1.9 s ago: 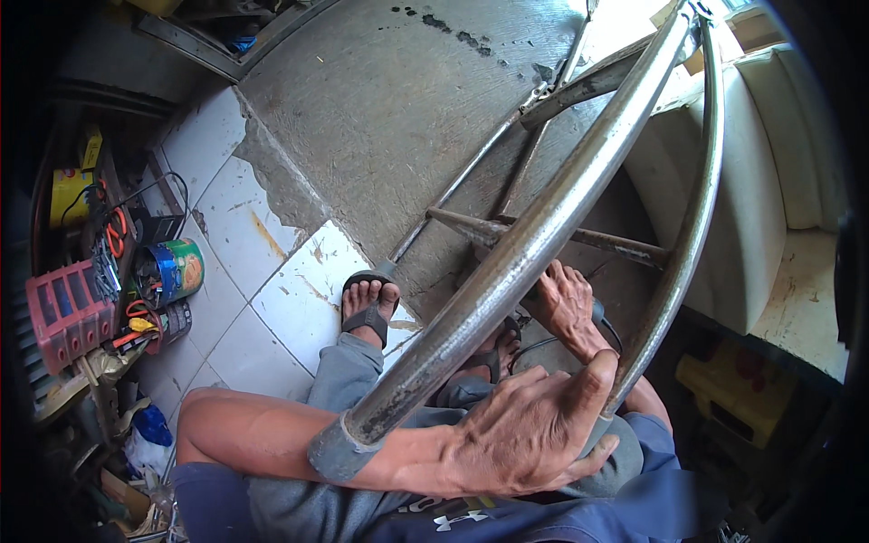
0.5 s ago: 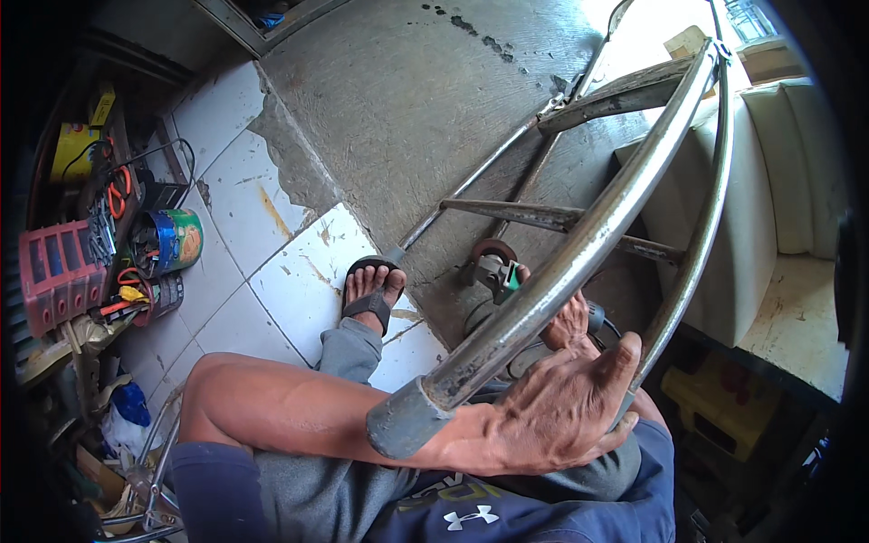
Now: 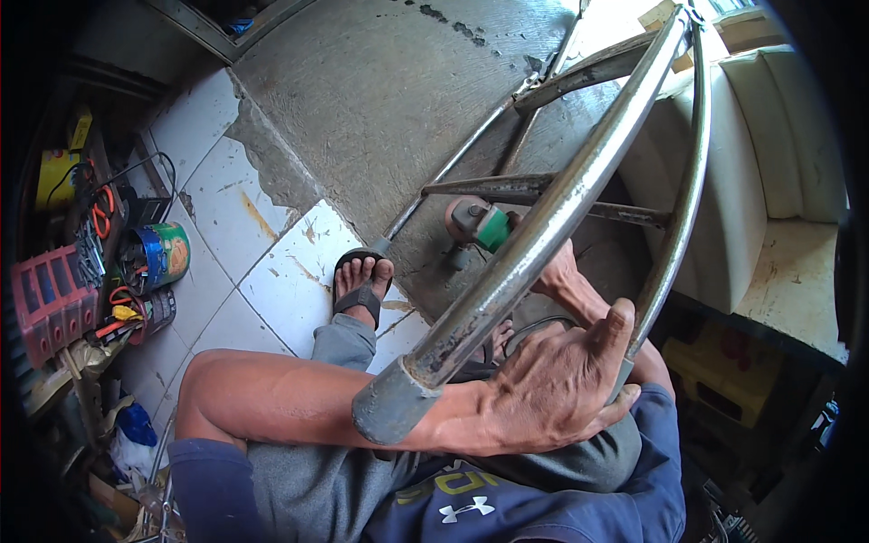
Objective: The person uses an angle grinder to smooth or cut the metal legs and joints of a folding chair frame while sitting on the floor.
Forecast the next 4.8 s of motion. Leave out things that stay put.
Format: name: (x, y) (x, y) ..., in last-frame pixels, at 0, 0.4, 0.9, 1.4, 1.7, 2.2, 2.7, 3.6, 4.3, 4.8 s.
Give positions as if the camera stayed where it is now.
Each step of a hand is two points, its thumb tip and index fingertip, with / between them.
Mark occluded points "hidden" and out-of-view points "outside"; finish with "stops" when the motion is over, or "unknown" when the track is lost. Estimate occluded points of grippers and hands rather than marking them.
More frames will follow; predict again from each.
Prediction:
metal folding chair: (604, 147) (581, 139) (581, 143) (599, 145) (575, 136) (564, 89) (570, 90) (578, 72) (606, 26) outside
green angle grinder: (498, 231) (481, 237) (499, 246) (488, 247) (493, 263) (517, 243) (479, 254) (487, 256) (485, 237) (665, 252)
left hand: (624, 389)/(623, 309) (620, 388)/(619, 305) (617, 385)/(612, 308) (628, 389)/(626, 301) (616, 391)/(611, 296) (590, 380)/(585, 276) (583, 382)/(578, 280) (584, 381)/(580, 277) (553, 362)/(526, 267) (494, 302)/(452, 216)
right hand: (498, 258)/(509, 220) (488, 257)/(504, 255) (497, 246)/(503, 250) (485, 235)/(494, 245) (476, 238)/(490, 245) (503, 254)/(512, 252) (495, 233)/(477, 236) (497, 236)/(476, 246) (489, 237)/(473, 253) (667, 256)/(651, 249)

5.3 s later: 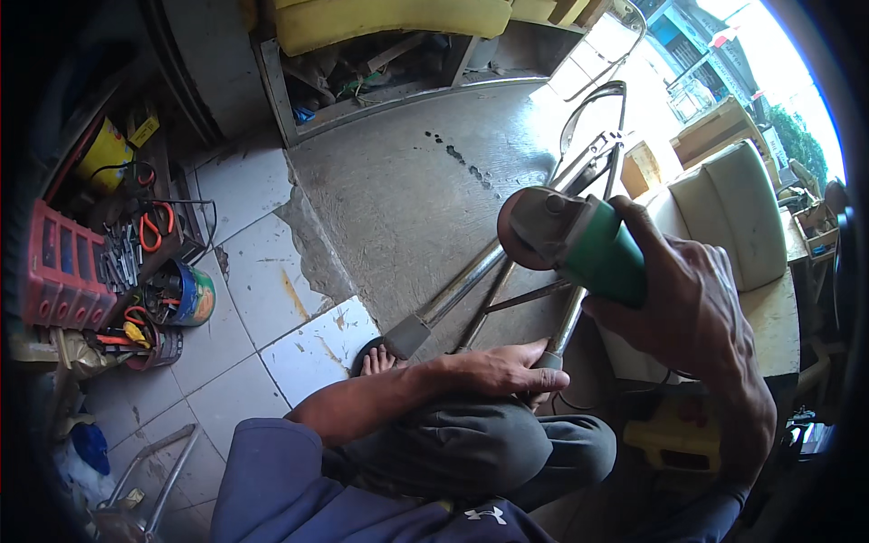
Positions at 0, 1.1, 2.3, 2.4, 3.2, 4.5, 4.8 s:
metal folding chair: (577, 183) (567, 185) (544, 178) (548, 182) (552, 176) (553, 157) (543, 186)
green angle grinder: (604, 252) (487, 275) (504, 293) (502, 295) (482, 296) (502, 239) (560, 150)
left hand: (572, 381)/(554, 387) (553, 394)/(556, 391) (531, 364)/(523, 368) (530, 364)/(522, 367) (519, 351)/(515, 351) (525, 341)/(516, 319) (527, 348)/(518, 324)
right hand: (607, 303)/(619, 212) (519, 335)/(510, 230) (503, 349)/(522, 250) (499, 346)/(518, 247) (500, 320)/(483, 250) (512, 281)/(514, 189) (562, 187)/(572, 130)

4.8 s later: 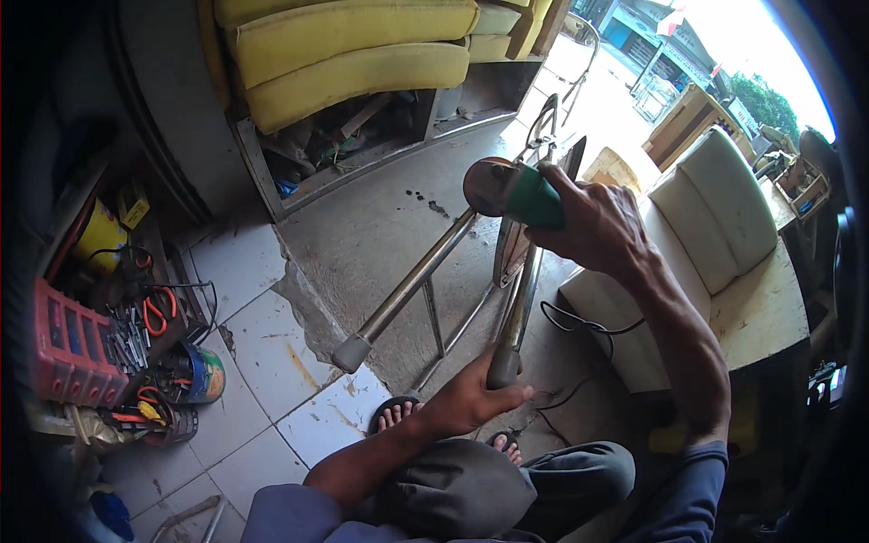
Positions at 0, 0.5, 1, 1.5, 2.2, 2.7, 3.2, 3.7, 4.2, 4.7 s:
metal folding chair: (523, 238) (541, 183) (546, 224) (547, 241) (540, 222) (467, 226) (431, 224) (444, 229) (527, 236) (588, 218)
green angle grinder: (534, 198) (512, 224) (582, 165) (605, 203) (685, 305) (605, 399) (585, 425) (572, 428) (569, 434) (571, 438)
left hand: (531, 393)/(519, 372) (533, 407)/(523, 385) (565, 435)/(547, 387) (557, 441)/(558, 393) (428, 364)/(458, 346) (310, 241)/(311, 254) (298, 268)/(282, 261) (434, 381)/(412, 364) (499, 354)/(477, 354) (530, 252)/(523, 273)
right hand: (541, 234)/(542, 175) (523, 257)/(527, 208) (581, 196)/(590, 172) (600, 230)/(615, 196) (675, 325)/(699, 285) (595, 407)/(616, 391) (579, 429)/(590, 423) (568, 430)/(579, 422) (566, 434)/(574, 429) (569, 437)/(576, 433)

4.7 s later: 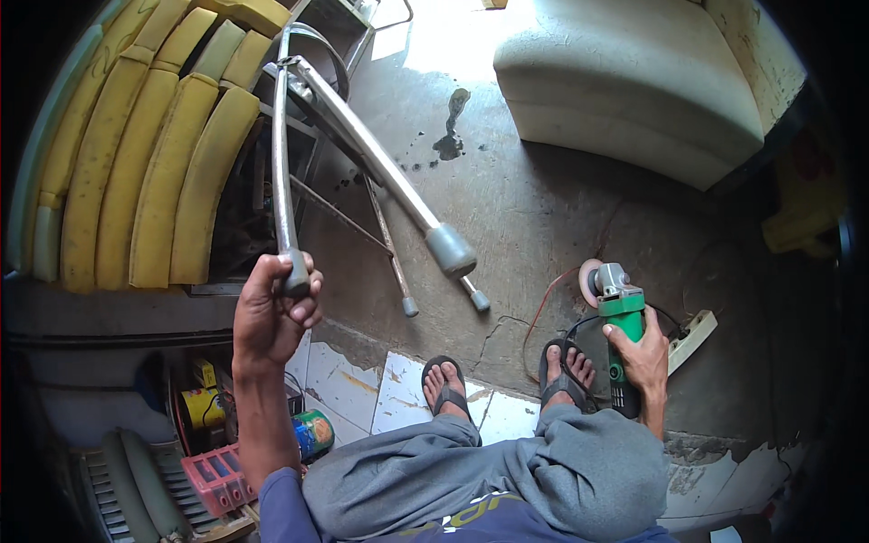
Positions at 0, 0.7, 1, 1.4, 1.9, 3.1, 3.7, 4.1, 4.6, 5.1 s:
metal folding chair: (333, 129) (315, 184) (316, 182) (308, 178) (311, 174) (302, 171) (308, 162) (294, 144) (309, 141) (327, 134)
green angle grinder: (623, 322) (532, 339) (529, 337) (521, 324) (553, 314) (607, 292) (588, 273) (598, 286) (552, 307) (355, 252)
left hand: (281, 252)/(306, 262) (242, 324)/(263, 335) (248, 322)/(264, 328) (248, 334)/(232, 324) (312, 343)/(312, 349) (248, 349)/(237, 346) (270, 350)/(256, 348) (363, 216)/(348, 227) (434, 159)/(439, 198) (223, 298)/(255, 320)
right hand: (612, 327)/(634, 308) (524, 362)/(543, 323) (522, 360)/(542, 322) (511, 347)/(533, 309) (543, 329)/(561, 296) (600, 299)/(611, 280) (581, 281)/(592, 262) (590, 295)/(599, 278) (545, 318)/(555, 297) (344, 267)/(364, 240)

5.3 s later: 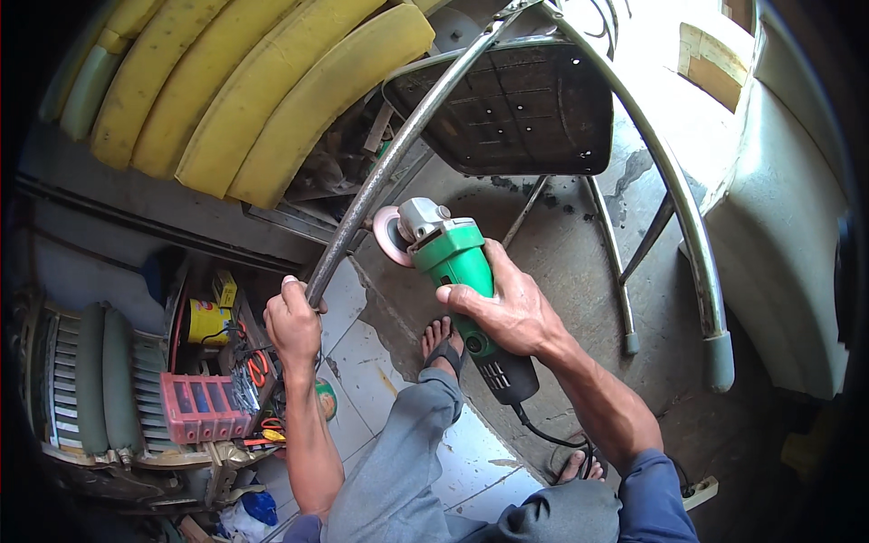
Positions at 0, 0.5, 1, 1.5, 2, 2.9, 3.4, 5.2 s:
metal folding chair: (509, 129) (513, 138) (512, 143) (511, 145) (509, 143) (508, 145) (510, 145) (533, 146)
green angle grinder: (459, 271) (494, 279) (512, 296) (513, 303) (492, 300) (476, 290) (503, 299) (503, 314)
left hand: (286, 275)/(316, 310) (285, 278)/(315, 313) (281, 279)/(309, 309) (281, 280)/(309, 310) (283, 278)/(312, 308) (284, 281)/(315, 312) (282, 283)/(311, 312) (336, 316)/(373, 361)
right hand: (446, 293)/(470, 256) (483, 296)/(511, 275) (504, 316)/(533, 286) (504, 324)/(535, 287) (481, 322)/(517, 277) (460, 316)/(502, 265) (490, 315)/(525, 290) (479, 346)/(537, 278)

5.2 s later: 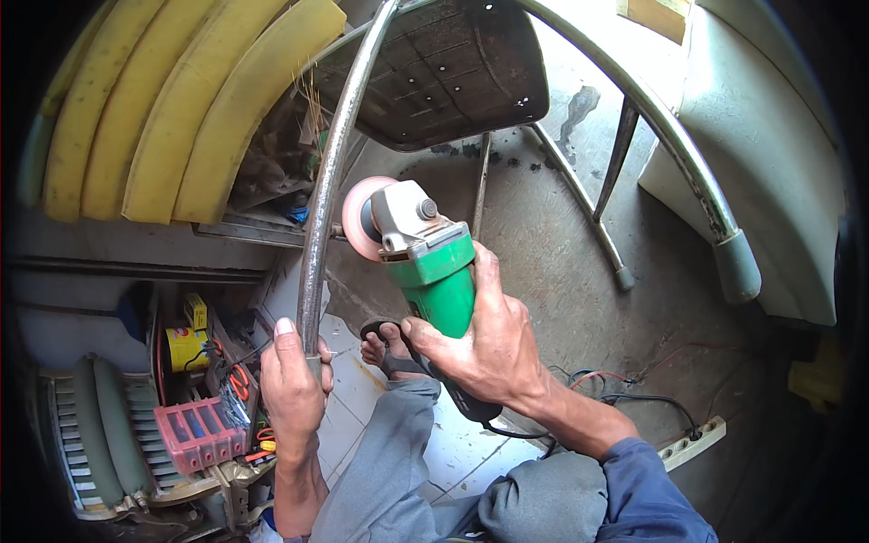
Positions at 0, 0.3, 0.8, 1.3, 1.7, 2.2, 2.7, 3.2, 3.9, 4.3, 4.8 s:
green angle grinder: (437, 282) (472, 286) (496, 282) (501, 291) (499, 299) (470, 290) (461, 302) (499, 301) (511, 300) (509, 296) (501, 286)
left hand: (272, 316)/(321, 354) (272, 318)/(322, 356) (271, 319)/(320, 357) (271, 320)/(321, 357) (278, 320)/(330, 356) (290, 319)/(339, 357) (293, 322)/(342, 360) stops
right hand: (417, 321)/(469, 238) (453, 311)/(498, 258) (479, 301)/(518, 272) (486, 311)/(524, 277) (481, 319)/(520, 285) (451, 324)/(503, 255) (438, 338)/(496, 261) (482, 321)/(522, 285) (496, 320)/(535, 288) (492, 317)/(533, 284) (486, 310)/(529, 268)

